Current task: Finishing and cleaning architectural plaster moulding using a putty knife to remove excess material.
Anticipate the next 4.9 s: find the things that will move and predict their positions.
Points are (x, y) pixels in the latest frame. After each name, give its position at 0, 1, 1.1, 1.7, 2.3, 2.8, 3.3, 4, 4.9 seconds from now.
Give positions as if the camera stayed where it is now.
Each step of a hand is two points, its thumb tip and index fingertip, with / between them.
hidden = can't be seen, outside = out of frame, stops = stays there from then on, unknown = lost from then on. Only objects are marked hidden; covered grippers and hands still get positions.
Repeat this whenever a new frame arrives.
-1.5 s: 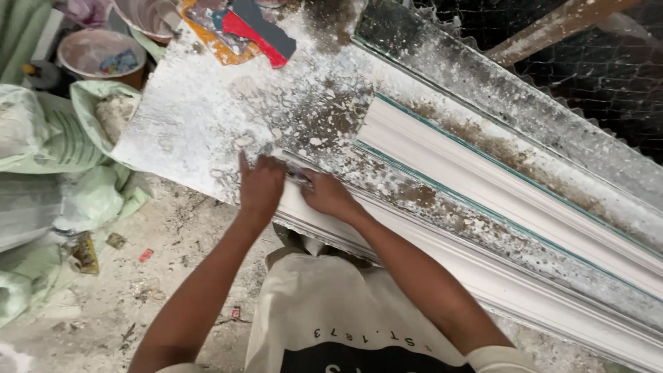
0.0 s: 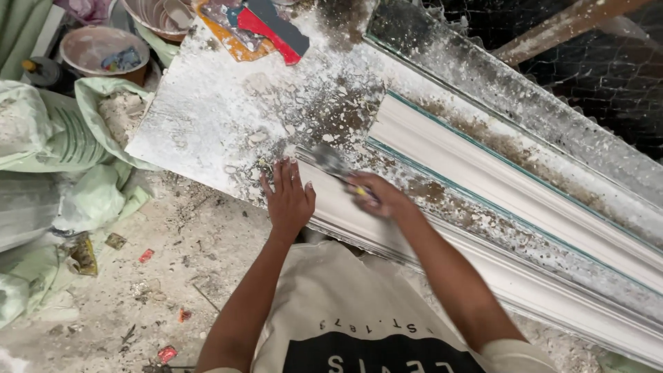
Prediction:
metal putty knife: (342, 172) (345, 171) (317, 162) (298, 154) (335, 154) (364, 171) (433, 194) (458, 224) (472, 237)
left hand: (307, 183)/(292, 161) (307, 185)/(290, 163) (307, 185)/(289, 163) (309, 187)/(301, 170) (323, 159)/(316, 150) (354, 175)/(347, 167) (423, 197)/(411, 191) (439, 224)/(437, 225) (457, 235)/(453, 235)
right hand: (350, 178)/(349, 180) (358, 186)/(356, 177) (326, 177)/(322, 174) (316, 175)/(319, 165) (456, 246)/(485, 242) (458, 248)/(493, 244) (458, 245)/(496, 241) (453, 251)/(489, 244) (448, 258)/(483, 251)

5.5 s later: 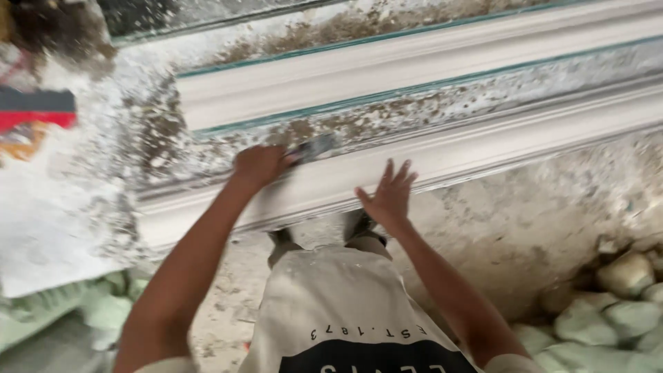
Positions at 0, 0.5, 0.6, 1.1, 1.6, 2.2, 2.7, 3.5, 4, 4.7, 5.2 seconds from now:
metal putty knife: (305, 151) (325, 152) (284, 155) (461, 138) (393, 158) (368, 154) (493, 118) (473, 118) (434, 138) (500, 128) (534, 122)
left hand: (296, 160)/(280, 159) (315, 159)/(300, 164) (278, 162)/(268, 153) (447, 150)/(436, 148) (367, 169)/(376, 158) (360, 161)/(344, 163) (483, 124)/(464, 130) (463, 124)/(449, 128) (428, 139)/(430, 130) (489, 134)/(479, 135) (529, 129)/(511, 129)
right hand: (354, 188)/(392, 156) (441, 171)/(481, 147) (440, 172)/(485, 148) (451, 177)/(498, 156) (463, 176)/(507, 153) (465, 180)/(503, 157) (482, 177)/(493, 158) (528, 155)/(566, 134) (532, 159)/(567, 138) (546, 163)/(579, 140) (541, 165)/(572, 145)

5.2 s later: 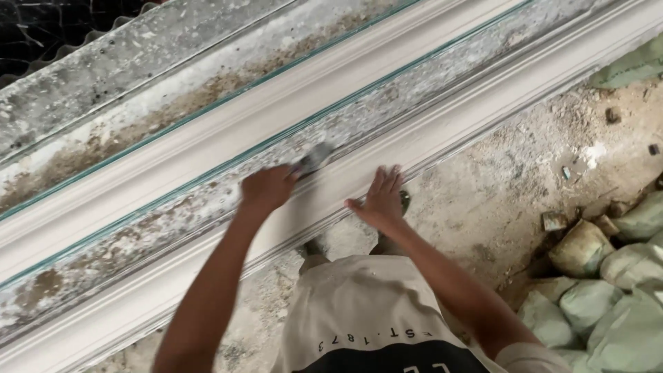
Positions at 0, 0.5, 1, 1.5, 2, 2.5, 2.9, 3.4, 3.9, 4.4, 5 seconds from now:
metal putty knife: (309, 163) (338, 144) (401, 116) (357, 157) (516, 70) (353, 154) (477, 99) (371, 170) (510, 87) (465, 129) (459, 128)
left hand: (296, 176)/(291, 175) (325, 157)/(321, 148) (394, 128)/(382, 138) (333, 173)/(347, 158) (497, 87)/(493, 91) (345, 168)/(340, 162) (474, 107)/(468, 111) (365, 186)/(357, 178) (508, 94)/(493, 98) (462, 138)/(455, 136) (457, 139)/(452, 133)
right hand: (346, 201)/(381, 167) (433, 149)/(461, 120) (431, 151)/(473, 119) (435, 150)/(473, 116) (444, 165)/(462, 134) (503, 129)/(535, 98) (500, 133)/(536, 101) (504, 134)/(543, 98) (512, 136)/(541, 101) (562, 113)/(598, 84) (572, 110)/(608, 82)

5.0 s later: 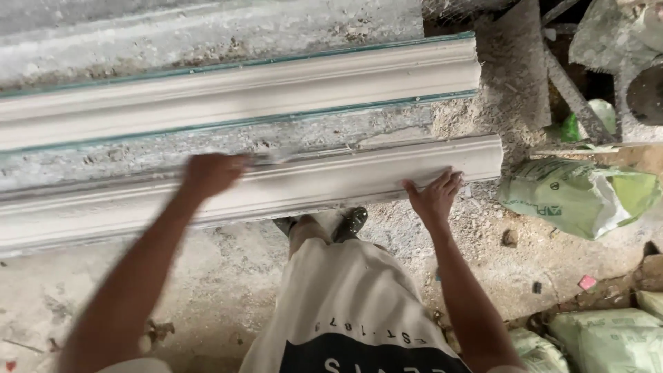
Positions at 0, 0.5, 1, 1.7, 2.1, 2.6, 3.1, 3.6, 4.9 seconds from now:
metal putty knife: (259, 160) (285, 165) (328, 167) (363, 159) (344, 159) (386, 152) (456, 127) (333, 149) (399, 136)
left hand: (246, 170)/(252, 161) (269, 176)/(275, 164) (303, 176)/(314, 171) (342, 160)/(348, 156) (332, 168)/(337, 160) (367, 159)/(372, 151) (436, 128)/(426, 133) (303, 160)/(326, 147) (373, 138)/(393, 132)
right hand: (403, 183)/(454, 168) (404, 184)/(454, 166) (400, 184)/(448, 163) (396, 187)/(444, 165) (402, 187)/(450, 166) (401, 190)/(450, 169) (397, 190)/(440, 168) (400, 188)/(444, 167) (406, 191)/(452, 165)

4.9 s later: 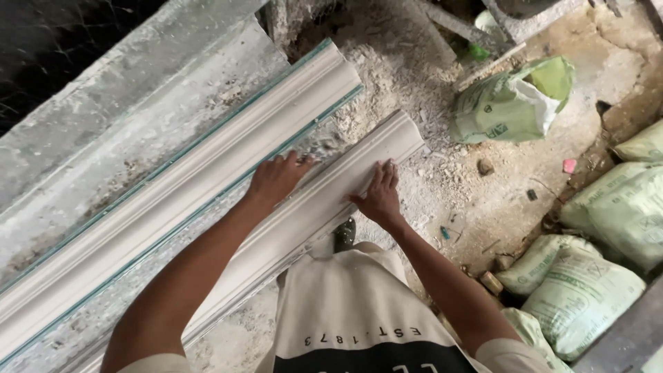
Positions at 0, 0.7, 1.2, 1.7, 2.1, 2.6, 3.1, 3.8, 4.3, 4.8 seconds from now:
metal putty knife: (315, 154) (328, 147) (349, 120) (277, 158) (211, 262) outside outside outside outside outside
left hand: (291, 164)/(308, 152) (307, 162)/(312, 153) (343, 125)/(338, 126) (269, 170)/(275, 168) (220, 291)/(209, 277) outside outside outside outside outside
right hand: (347, 200)/(382, 161) (345, 199)/(380, 161) (341, 200)/(375, 160) (325, 203)/(360, 163) (293, 214)/(288, 197) (94, 345)/(101, 336) outside outside outside outside

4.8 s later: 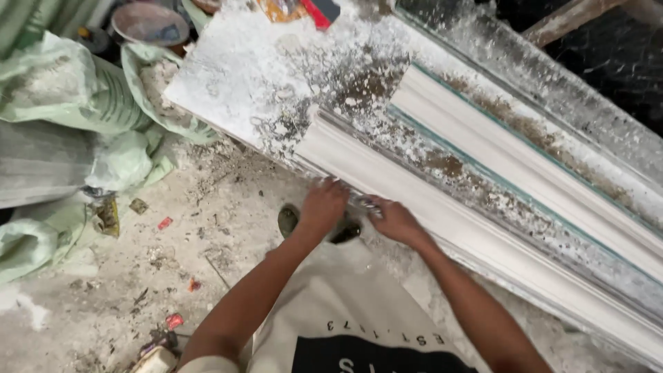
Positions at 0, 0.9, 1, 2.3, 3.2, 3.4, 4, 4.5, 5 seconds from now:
metal putty knife: (359, 201) (325, 180) (351, 185) (279, 157) (398, 237) (416, 246) (443, 268) (338, 238) (477, 283)
left hand: (339, 201)/(343, 189) (300, 175)/(304, 167) (304, 177)/(308, 158) (283, 176)/(286, 172) (389, 234)/(389, 236) (395, 241)/(395, 243) (421, 271)/(419, 270) (333, 242)/(322, 230) (468, 284)/(455, 274)
right hand: (370, 216)/(365, 198) (333, 192)/(330, 176) (362, 198)/(357, 193) (301, 227)/(305, 193) (394, 255)/(415, 256) (392, 253)/(415, 256) (396, 260)/(402, 256) (404, 271)/(415, 270) (393, 283)/(400, 271)

